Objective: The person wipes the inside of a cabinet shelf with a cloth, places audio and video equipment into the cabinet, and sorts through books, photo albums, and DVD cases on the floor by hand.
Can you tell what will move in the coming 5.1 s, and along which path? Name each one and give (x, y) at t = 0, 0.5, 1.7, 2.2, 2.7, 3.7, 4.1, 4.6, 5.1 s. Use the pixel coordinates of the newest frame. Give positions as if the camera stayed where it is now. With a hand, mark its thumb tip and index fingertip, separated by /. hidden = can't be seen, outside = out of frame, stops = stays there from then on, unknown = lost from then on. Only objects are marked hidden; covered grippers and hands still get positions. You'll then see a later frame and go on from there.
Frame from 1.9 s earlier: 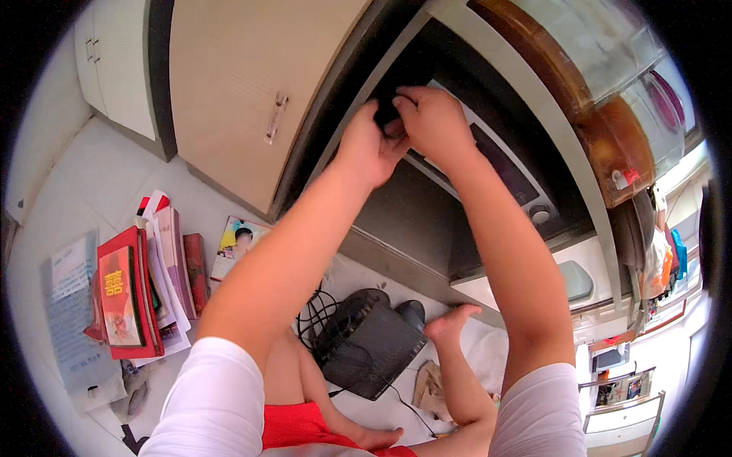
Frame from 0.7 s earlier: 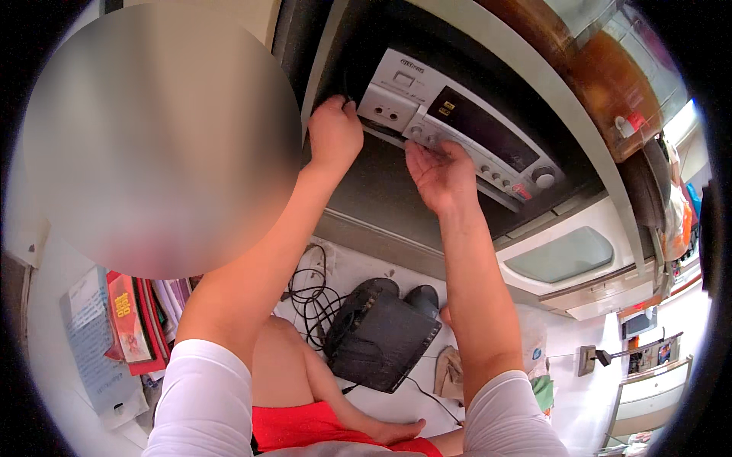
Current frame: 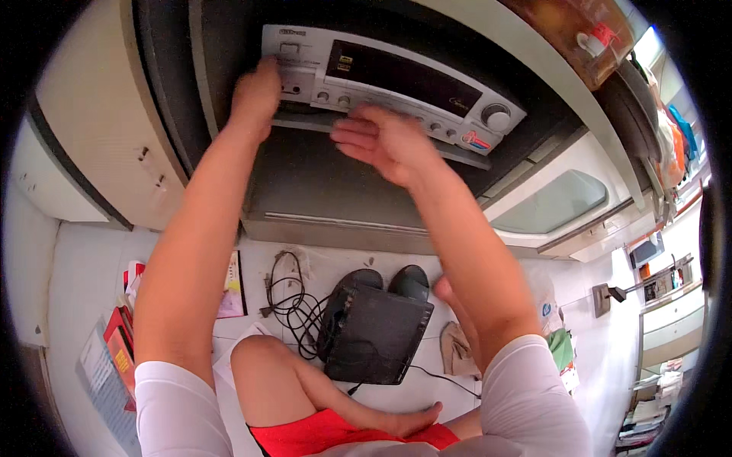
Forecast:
silver amplifier: (391, 86) (388, 88) (421, 93) stops
green towel: (559, 347) (559, 347) (559, 347) (531, 363) (569, 355) (461, 310) (435, 316) (429, 298) (430, 296)
left hand: (266, 55)/(268, 68) (276, 35)/(280, 44) (257, 122)/(244, 103) (320, 308)/(319, 301) (394, 314)/(390, 304) (461, 340)/(456, 322) (403, 327)/(404, 315) (284, 255)/(288, 242) (239, 216)/(223, 205)
right hand: (371, 100)/(355, 105) (487, 81)/(494, 84) (457, 395)/(457, 376) (541, 374)/(543, 379) (571, 369)/(574, 363) (448, 348)/(489, 310) (485, 330)/(472, 316) (508, 320)/(494, 310) (524, 319)/(511, 311)

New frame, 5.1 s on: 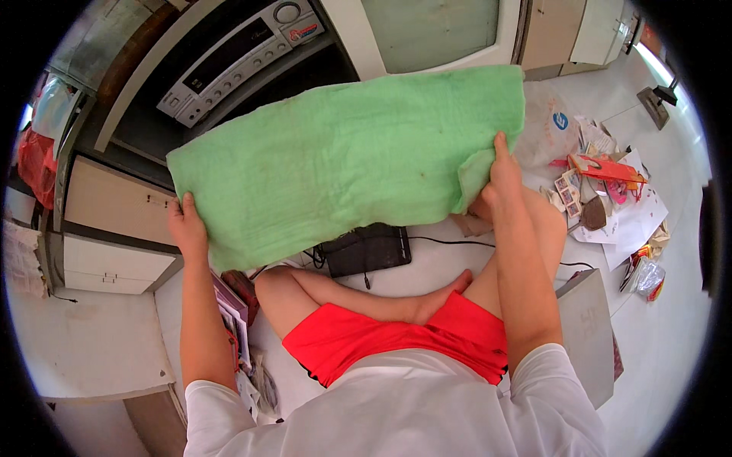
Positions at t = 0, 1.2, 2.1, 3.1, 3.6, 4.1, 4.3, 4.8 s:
green towel: (349, 160) (339, 164) (393, 143) (396, 152) (395, 152) (411, 168) (401, 178) (380, 187)
left hand: (188, 191)/(189, 192) (233, 149)/(237, 138) (399, 153)/(403, 150) (394, 163)/(398, 167) (389, 164)/(396, 163) (336, 167)/(321, 157) (319, 187)/(334, 183) (317, 181)/(330, 181)
right hand: (497, 131)/(487, 133) (425, 146)/(423, 117) (408, 165)/(406, 135) (422, 157)/(417, 162) (424, 153)/(415, 152) (475, 145)/(448, 139) (482, 145)/(449, 141) (459, 146)/(443, 139)

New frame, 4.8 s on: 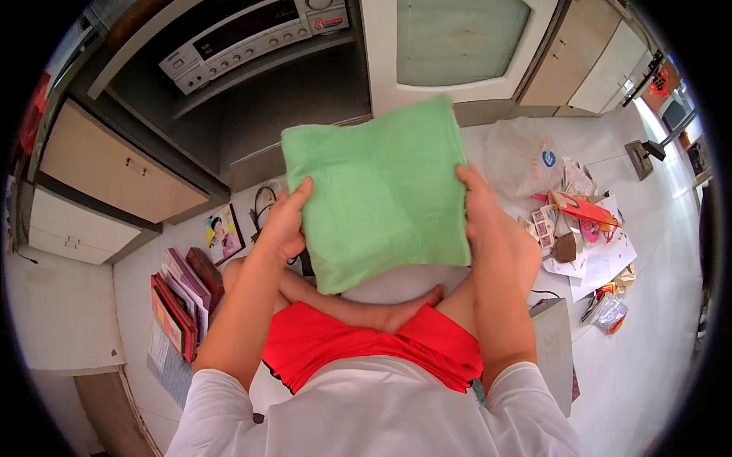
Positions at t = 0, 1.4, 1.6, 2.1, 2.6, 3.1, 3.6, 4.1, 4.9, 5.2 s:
green towel: (380, 192) (353, 198) (349, 195) (341, 197) (270, 153) (147, 97) (147, 85) (149, 75) (152, 91) (171, 93)
left hand: (314, 175)/(323, 177) (335, 222)/(322, 165) (327, 221)/(314, 161) (320, 228)/(309, 167) (267, 207)/(241, 152) (156, 110)/(143, 84) (152, 122)/(132, 90) (154, 97)/(138, 81) (156, 114)/(133, 112) (201, 207)/(195, 197)
right hand: (458, 166)/(442, 157) (385, 191)/(404, 152) (380, 227)/(386, 154) (379, 221)/(375, 175) (290, 174)/(309, 129) (161, 88)/(161, 102) (158, 74)/(155, 81) (149, 74)/(156, 83) (147, 101)/(155, 69) (153, 65)/(153, 49)

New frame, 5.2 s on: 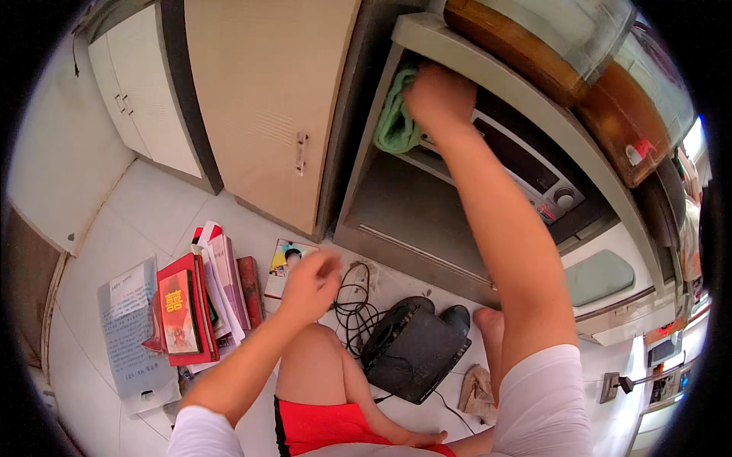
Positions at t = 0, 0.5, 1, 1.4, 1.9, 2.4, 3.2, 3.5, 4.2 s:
green towel: (397, 114) (402, 97) (426, 77) (421, 75) (403, 120) stops
left hand: (337, 267)/(337, 251) (262, 357)/(263, 350) (260, 370)/(259, 366) (260, 370)/(257, 367) (258, 364)/(256, 362) (253, 364)/(256, 365) outside/(503, 452) outside outside
right hand: (421, 73)/(433, 56) (405, 125)/(430, 73) (383, 115)/(411, 84) (404, 77)/(406, 76) (397, 289)/(388, 280) (440, 360)/(447, 357) outside outside outside

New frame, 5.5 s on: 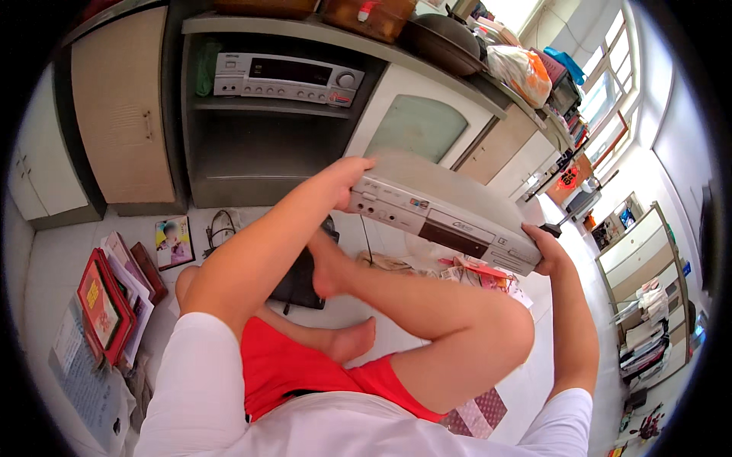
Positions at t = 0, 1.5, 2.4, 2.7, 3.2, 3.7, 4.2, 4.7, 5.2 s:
silver DVD player: (444, 211) (261, 165) (271, 154) (273, 149) (264, 146) (272, 139) stops
black DVD player: (300, 278) (300, 278) (300, 278) (300, 278) (300, 278) (298, 261) (334, 244) (390, 192) (448, 187)
black power cord: (222, 228) (222, 228) (222, 228) (222, 228) (222, 228) (226, 237) (234, 247) (241, 251) (281, 203)
left hand: (377, 156)/(382, 172) (202, 157)/(197, 167) (218, 132)/(215, 144) (225, 126)/(220, 136) (226, 144)/(215, 148) (271, 230)/(266, 232) (220, 210)/(218, 212) (223, 230)/(219, 227) (311, 198)/(295, 175)
right hand: (526, 221)/(512, 231) (326, 153)/(331, 163) (312, 154)/(318, 141) (317, 145)/(324, 141) (302, 151)/(309, 142) (327, 247)/(334, 250) (357, 223)/(350, 226) (437, 197)/(418, 193) (505, 196)/(488, 184)

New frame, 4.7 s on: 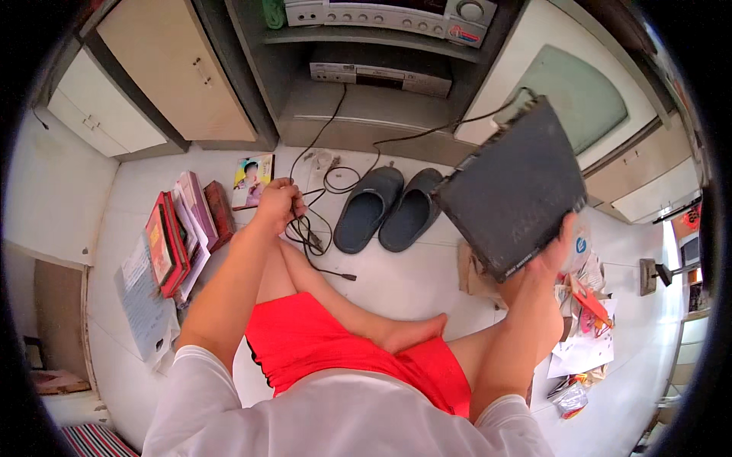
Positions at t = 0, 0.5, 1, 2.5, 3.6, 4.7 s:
black DVD player: (512, 189) (593, 221) (543, 244) (351, 134) (387, 50) (334, 65)
black power cord: (320, 206) (370, 161) (362, 153) (304, 186) (328, 154) (311, 154)
left hand: (298, 183)/(296, 177) (412, 161)/(395, 127) (355, 79)/(372, 88) (327, 147)/(337, 148) (365, 177)/(380, 170) (318, 134)/(322, 122)
right hand: (573, 210)/(550, 192) (651, 259)/(639, 227) (616, 271)/(604, 247) (427, 138)/(425, 140) (401, 30)/(395, 35) (344, 202)/(348, 185)

